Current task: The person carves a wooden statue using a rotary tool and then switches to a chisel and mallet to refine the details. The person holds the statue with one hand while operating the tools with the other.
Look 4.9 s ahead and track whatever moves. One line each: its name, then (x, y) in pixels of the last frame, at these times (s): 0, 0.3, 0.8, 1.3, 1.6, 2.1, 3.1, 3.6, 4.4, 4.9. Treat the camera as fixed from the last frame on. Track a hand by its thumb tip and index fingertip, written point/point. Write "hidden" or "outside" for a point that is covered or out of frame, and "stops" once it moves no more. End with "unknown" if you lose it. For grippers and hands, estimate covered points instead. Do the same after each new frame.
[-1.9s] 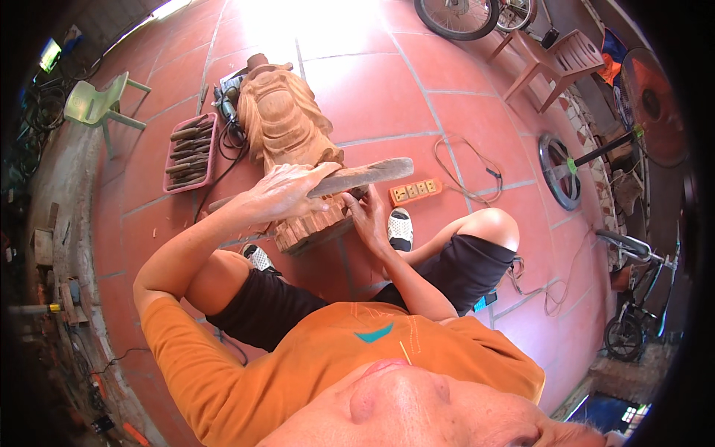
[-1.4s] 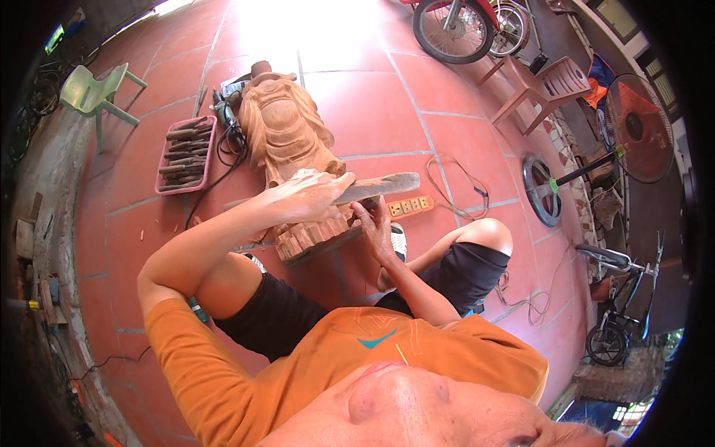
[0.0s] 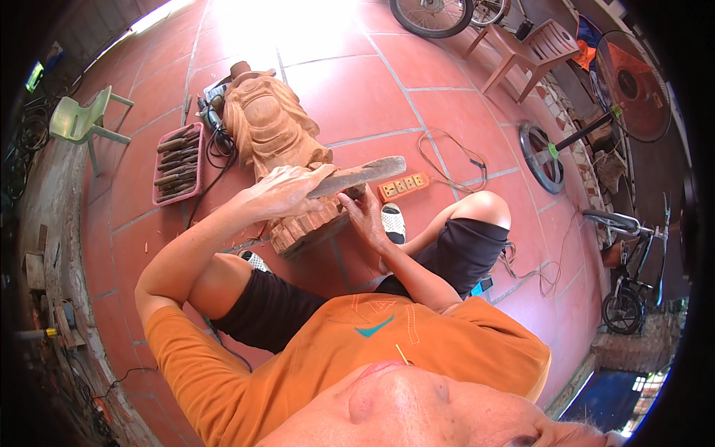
long flat wooden mallet: (332, 183) (331, 183) (320, 180) (323, 171) (329, 178) (329, 186) (327, 177) (318, 174) (318, 171) (327, 167)
left hand: (318, 210)/(331, 166) (317, 211)/(331, 165) (314, 201)/(325, 158) (322, 195)/(329, 149) (328, 201)/(340, 154) (324, 207)/(342, 160) (327, 199)/(335, 151) (322, 196)/(327, 151) (322, 194)/(329, 148) (330, 190)/(337, 144)
right hand: (340, 194)/(344, 189) (339, 194)/(343, 189) (349, 188)/(353, 181) (348, 190)/(352, 181) (341, 193)/(346, 183) (339, 193)/(346, 185) (343, 184)/(348, 177) (351, 178)/(354, 175) (355, 176)/(358, 172) (341, 178)/(347, 172)

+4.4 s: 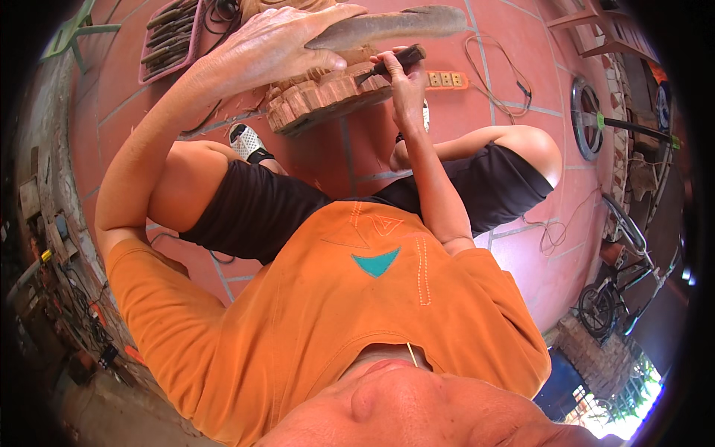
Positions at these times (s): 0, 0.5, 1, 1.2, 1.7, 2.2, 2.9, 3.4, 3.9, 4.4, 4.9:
long flat wooden mallet: (338, 35) (353, 32) (358, 38) (349, 35) (344, 26) (363, 24) (324, 31) (320, 31) (318, 33) (282, 40) (293, 55)
dark-handled chisel: (391, 64) (380, 58) (383, 57) (383, 58) (385, 57) (386, 57) (391, 56) (365, 58) (344, 65) (340, 64) (336, 64)
left hand: (339, 66)/(361, 9) (351, 63)/(373, 7) (356, 65)/(369, 13) (345, 62)/(359, 14) (352, 57)/(360, 1) (370, 59)/outside (335, 62)/(340, 11) (330, 60)/(332, 10) (330, 62)/(330, 6) (305, 67)/(299, 12) (304, 76)/(295, 37)
right hand: (387, 53)/(391, 50) (368, 52)/(377, 46) (372, 50)/(378, 45) (379, 47)/(382, 44) (372, 55)/(379, 47) (373, 55)/(380, 48) (373, 56)/(382, 45) (348, 65)/(356, 47) (333, 78)/(336, 54) (329, 79)/(334, 55) (327, 78)/(335, 54)

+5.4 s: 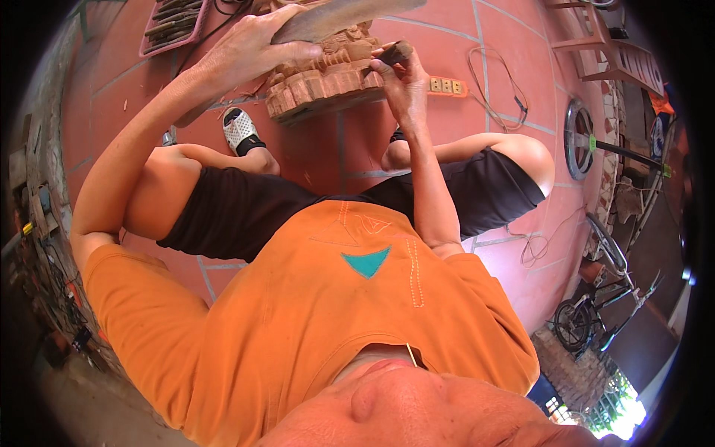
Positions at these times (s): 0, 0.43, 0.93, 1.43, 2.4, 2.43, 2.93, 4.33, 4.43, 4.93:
long flat wooden mallet: (304, 27) (318, 36) (326, 56) (325, 47) (346, 41) (348, 40) (356, 44) (350, 50) (360, 40) (349, 32)
dark-handled chisel: (387, 59) (381, 61) (366, 68) (383, 60) (387, 70) (388, 69) (385, 67) (391, 72) (393, 71) (401, 73)
left hand: (313, 52)/(305, 16) (323, 65)/(319, 27) (333, 80)/(332, 35) (328, 71)/(322, 31) (352, 74)/(361, 17) (353, 74)/(366, 15) (359, 73)/(357, 29) (349, 73)/(350, 29) (362, 68)/(364, 22) (342, 51)/(339, 19)
right hand: (373, 62)/(384, 48) (364, 65)/(374, 52) (349, 71)/(365, 55) (365, 64)/(378, 51) (371, 71)/(383, 59) (371, 71)/(382, 59) (372, 65)/(385, 54) (379, 71)/(388, 60) (383, 69)/(392, 57) (400, 65)/(405, 58)

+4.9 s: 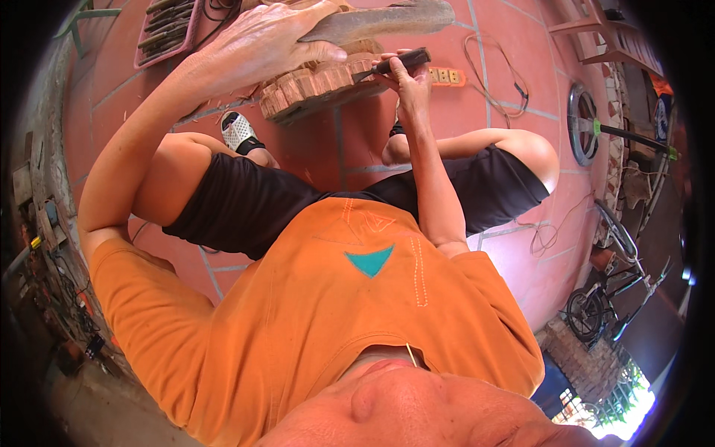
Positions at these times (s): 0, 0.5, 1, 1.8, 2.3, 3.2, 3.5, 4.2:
long flat wooden mallet: (332, 28) (328, 31) (336, 55) (259, 23) (287, 80) (255, 100) (264, 93) (287, 91)
dark-handled chisel: (393, 65) (388, 63) (361, 74) (379, 50) (383, 50) (348, 48) (346, 60) (320, 81)
left hand: (326, 48)/(322, 16) (320, 52)/(322, 9) (338, 83)/(338, 39) (293, 17)/(284, 10) (308, 108)/(300, 100) (272, 108)/(265, 104) (283, 109)/(276, 104) (309, 122)/(287, 97)
right hand: (392, 57)/(397, 50) (375, 62)/(385, 52) (344, 77)/(356, 62) (365, 44)/(370, 37) (366, 52)/(375, 35) (344, 63)/(343, 37) (348, 74)/(341, 55) (327, 92)/(322, 69)

